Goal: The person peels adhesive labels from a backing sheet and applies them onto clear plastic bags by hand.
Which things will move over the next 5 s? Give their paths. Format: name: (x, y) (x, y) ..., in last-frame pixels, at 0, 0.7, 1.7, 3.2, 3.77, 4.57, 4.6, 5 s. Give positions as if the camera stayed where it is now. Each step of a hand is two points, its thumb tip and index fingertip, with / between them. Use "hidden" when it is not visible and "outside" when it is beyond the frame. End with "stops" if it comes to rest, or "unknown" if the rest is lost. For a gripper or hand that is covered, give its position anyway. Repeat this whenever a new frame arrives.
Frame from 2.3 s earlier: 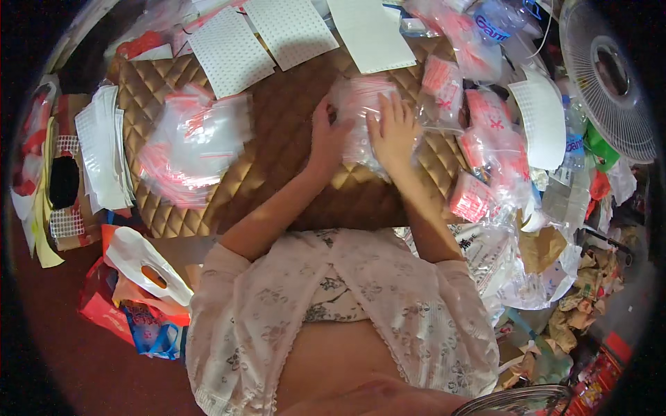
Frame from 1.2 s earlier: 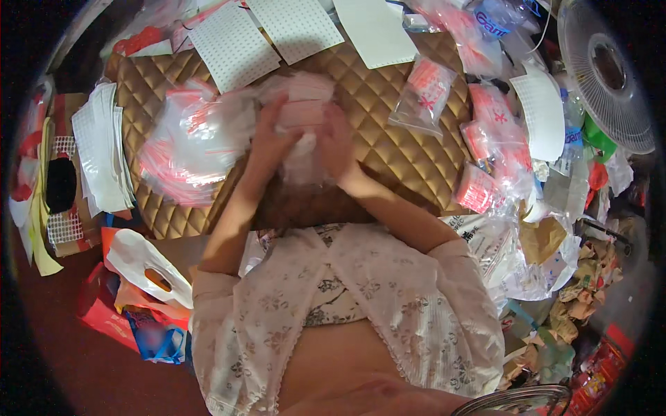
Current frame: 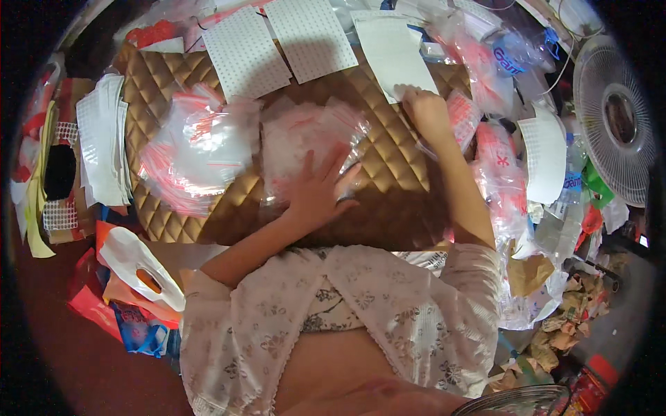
stack of clear zip bags with buttons: (310, 148) (312, 161) stops
white sheet of small adhesive labels: (394, 56) (392, 127) (376, 208) (363, 237) stops
small clear zip bag with buttons: hidden hidden hidden (369, 167) (427, 161) hidden hidden hidden
small clear zip bag with buttons: hidden hidden hidden hidden (362, 158) (377, 170) (378, 169) (416, 169)
left hand: (354, 203)/(355, 166) (361, 121)/(370, 117) (373, 188)/(369, 182) (352, 219)/(361, 202) (362, 212)/(375, 193) stops
right hand: (407, 101)/(409, 95) (432, 172)/(438, 153) (406, 197)/(409, 191) (384, 177)/(399, 149) (388, 169)/(391, 147) (391, 164)/(400, 142) (391, 169)/(400, 143) (383, 176)/(391, 169)

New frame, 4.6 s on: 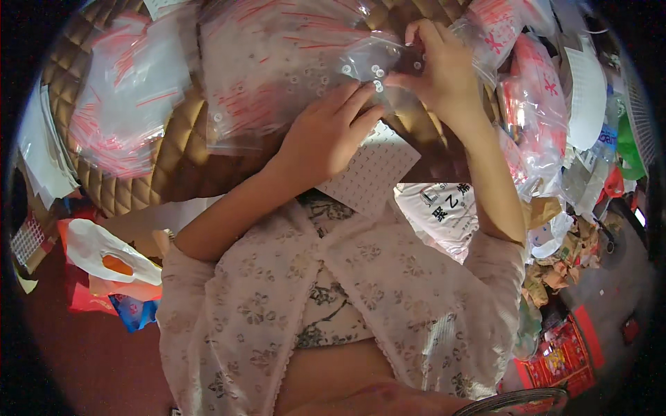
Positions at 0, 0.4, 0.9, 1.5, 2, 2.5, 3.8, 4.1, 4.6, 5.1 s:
white sheet of small adhesive labels: (367, 168) (367, 168) (350, 171) (324, 179) (363, 171) (363, 171) (363, 171) (351, 171) (340, 175) (367, 168)
small clear zip bag with buttons: (380, 70) (435, 73) (442, 79) (442, 79) hidden hidden hidden hidden hidden hidden
small clear zip bag with buttons: hidden hidden hidden hidden (345, 72) (342, 64) (426, 67) (429, 69) (429, 69) hidden
left hand: (360, 135)/(377, 109) (360, 130)/(377, 104) (353, 128)/(349, 144) (316, 138)/(324, 152) (350, 144)/(358, 120) (352, 140)/(357, 113) (346, 136)/(356, 115) (338, 133)/(345, 135) (326, 146)/(338, 133) (348, 135)/(362, 114)
right hand: (398, 70)/(413, 35) (387, 80)/(399, 70) (381, 129)/(368, 116) (347, 143)/(332, 130) (369, 73)/(365, 51) (356, 63)/(347, 45) (387, 64)/(391, 55) (353, 129)/(352, 111) (350, 127)/(351, 114) (377, 69)/(376, 49)

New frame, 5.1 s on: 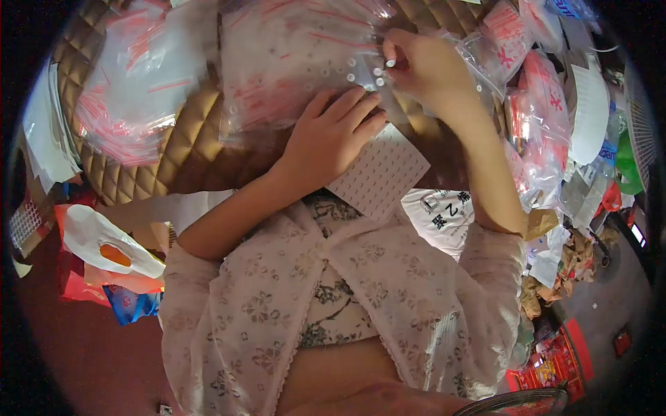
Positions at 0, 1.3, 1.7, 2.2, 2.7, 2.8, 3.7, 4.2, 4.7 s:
white sheet of small adhesive labels: (377, 171) (351, 166) (347, 169) (310, 189) (320, 167) (320, 167) (320, 167) (320, 167) (363, 130)
small clear zip bag with buttons: (369, 68) (428, 72) (428, 72) (428, 72) hidden hidden hidden hidden hidden
small clear zip bag with buttons: hidden hidden hidden hidden (343, 65) (349, 60) (406, 41) hidden hidden
small clear zip bag with buttons: hidden hidden hidden hidden hidden hidden hidden (355, 31) (369, 25)
left hand: (360, 137)/(374, 118) (346, 133)/(352, 111) (342, 129)/(351, 114) (292, 131)/(306, 130) (307, 134)/(316, 109) (322, 131)/(330, 106) (353, 116)/(363, 89) (350, 108)/(362, 83) (353, 99)/(350, 96)
right hand: (391, 75)/(392, 56) (390, 137)/(391, 128) (394, 130)/(394, 113) (368, 168)/(345, 142) (355, 86)/(355, 64) (360, 73)/(363, 51) (398, 40)/(388, 14) (389, 51)/(393, 34) (386, 77)/(388, 58)

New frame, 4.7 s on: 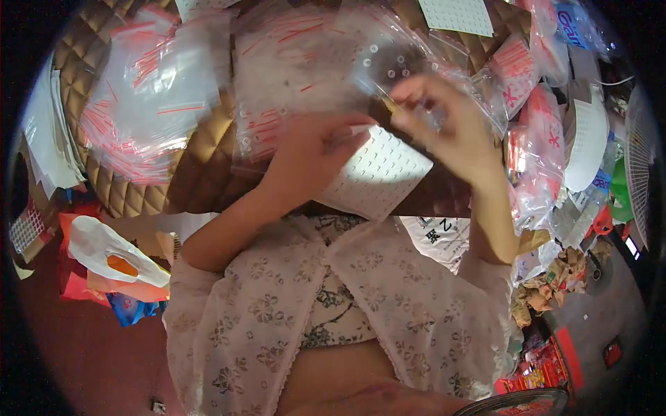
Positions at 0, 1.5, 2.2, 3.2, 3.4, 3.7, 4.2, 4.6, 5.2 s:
white sheet of small adhesive labels: (373, 172) (390, 167) stops
small clear zip bag with buttons: hidden hidden hidden (375, 59) (375, 59) (375, 59) (375, 59) (374, 60) (402, 76)
left hand: (365, 139)/(362, 134) (371, 130)/(383, 108) (367, 124)/(377, 103) (372, 130)/(382, 109) (372, 131)/(381, 110) (372, 133)/(382, 112) (373, 129)/(382, 112) (374, 129)/(381, 112) (365, 137)/(380, 118)
right hand: (398, 117)/(403, 99) (412, 66)/(411, 35) (422, 55)/(427, 33) (397, 68)/(401, 65) (401, 66)/(406, 60) (392, 77)/(395, 71) (390, 68)/(401, 63) (399, 71)/(400, 64) (414, 93)/(442, 76)

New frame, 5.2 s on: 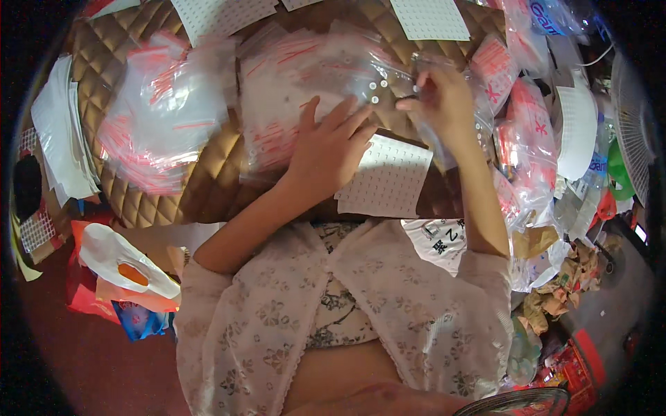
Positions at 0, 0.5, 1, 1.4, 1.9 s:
white sheet of small adhesive labels: (384, 175) (377, 191) (381, 165) stops
left hand: (361, 146)/(372, 127) (356, 154)/(361, 153) (347, 141)/(354, 125) (358, 150)/(368, 128) (357, 146)/(368, 127)
right hand: (402, 102)/(425, 83) (376, 149)/(372, 131) (393, 79)/(401, 67) (397, 84)/(401, 64) (384, 96)/(398, 76)

